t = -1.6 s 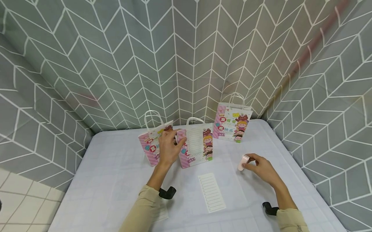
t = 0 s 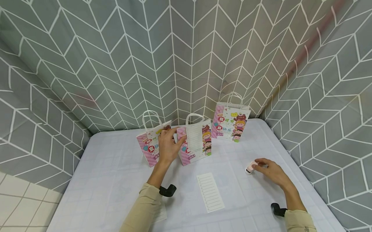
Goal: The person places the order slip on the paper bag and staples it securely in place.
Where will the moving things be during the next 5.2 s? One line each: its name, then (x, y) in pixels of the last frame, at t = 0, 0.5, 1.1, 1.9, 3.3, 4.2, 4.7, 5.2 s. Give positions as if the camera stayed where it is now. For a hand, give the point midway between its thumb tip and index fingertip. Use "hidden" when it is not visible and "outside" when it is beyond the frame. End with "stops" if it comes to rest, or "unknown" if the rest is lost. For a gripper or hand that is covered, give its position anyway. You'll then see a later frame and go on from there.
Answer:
pink and white cartoon paper bag: (231, 122) (231, 122) (231, 122) (231, 122) (229, 123) (231, 127) (235, 134) (239, 139)
white lined order slip: (210, 192) (210, 192) (210, 192) (210, 192) (210, 192) (210, 196) (208, 191) (205, 184)
left hand: (182, 133) (179, 134) (168, 140) (192, 168) (204, 187) (202, 187) (202, 181) (200, 175)
right hand: (254, 165) (256, 158) (253, 138) (248, 122) (244, 121) (248, 125) (253, 131) (257, 137)

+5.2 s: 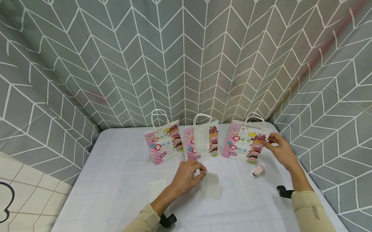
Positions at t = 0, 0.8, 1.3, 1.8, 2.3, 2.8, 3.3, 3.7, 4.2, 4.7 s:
pink and white cartoon paper bag: (246, 142) (243, 152) (243, 154) (242, 155) (238, 156) (233, 159) (228, 161) (225, 162) (221, 164) (217, 168)
white lined order slip: (210, 185) (206, 172) (205, 171) (205, 170) (205, 169) (207, 169) (210, 170) (212, 170) (216, 168) (215, 169)
left hand: (205, 175) (204, 170) (203, 168) (203, 167) (203, 167) (203, 167) (205, 167) (206, 167) (208, 165) (208, 161)
right hand: (265, 140) (261, 147) (261, 147) (261, 147) (256, 150) (251, 152) (246, 154) (243, 155) (239, 157) (234, 160)

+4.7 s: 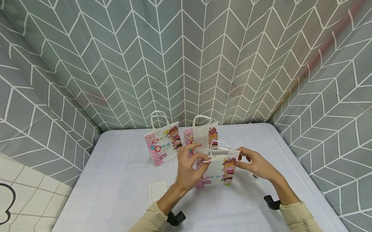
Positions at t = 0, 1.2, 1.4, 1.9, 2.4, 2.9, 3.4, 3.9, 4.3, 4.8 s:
right hand: (234, 161) (230, 163) (227, 160) (223, 158) (223, 158) (223, 158) (223, 158) (226, 158) (236, 157) (247, 161)

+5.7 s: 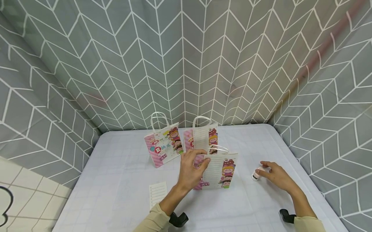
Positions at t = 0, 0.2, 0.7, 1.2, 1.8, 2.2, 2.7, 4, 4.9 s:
small pink stapler: (258, 173) (258, 173) (258, 173) (258, 171) (256, 170) (252, 167) (247, 159) (227, 138) (217, 147)
right hand: (259, 169) (258, 171) (257, 170) (255, 170) (253, 168) (250, 166) (245, 157) (226, 137) (217, 146)

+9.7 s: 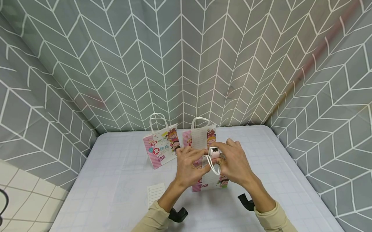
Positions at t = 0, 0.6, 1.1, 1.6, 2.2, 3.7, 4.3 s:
small pink stapler: (214, 153) (215, 153) (214, 153) (214, 153) (218, 150) (232, 148) (233, 152)
pink and white cartoon paper bag: (212, 172) (212, 172) (211, 173) (210, 172) (207, 171) (179, 168) (165, 168)
white lined order slip: (210, 175) (211, 176) (211, 175) (209, 174) (207, 173) (180, 166) (166, 166)
left hand: (210, 159) (210, 159) (206, 160) (204, 162) (201, 163) (170, 158) (153, 160)
right hand: (213, 154) (218, 154) (212, 153) (210, 156) (216, 149) (230, 146) (231, 150)

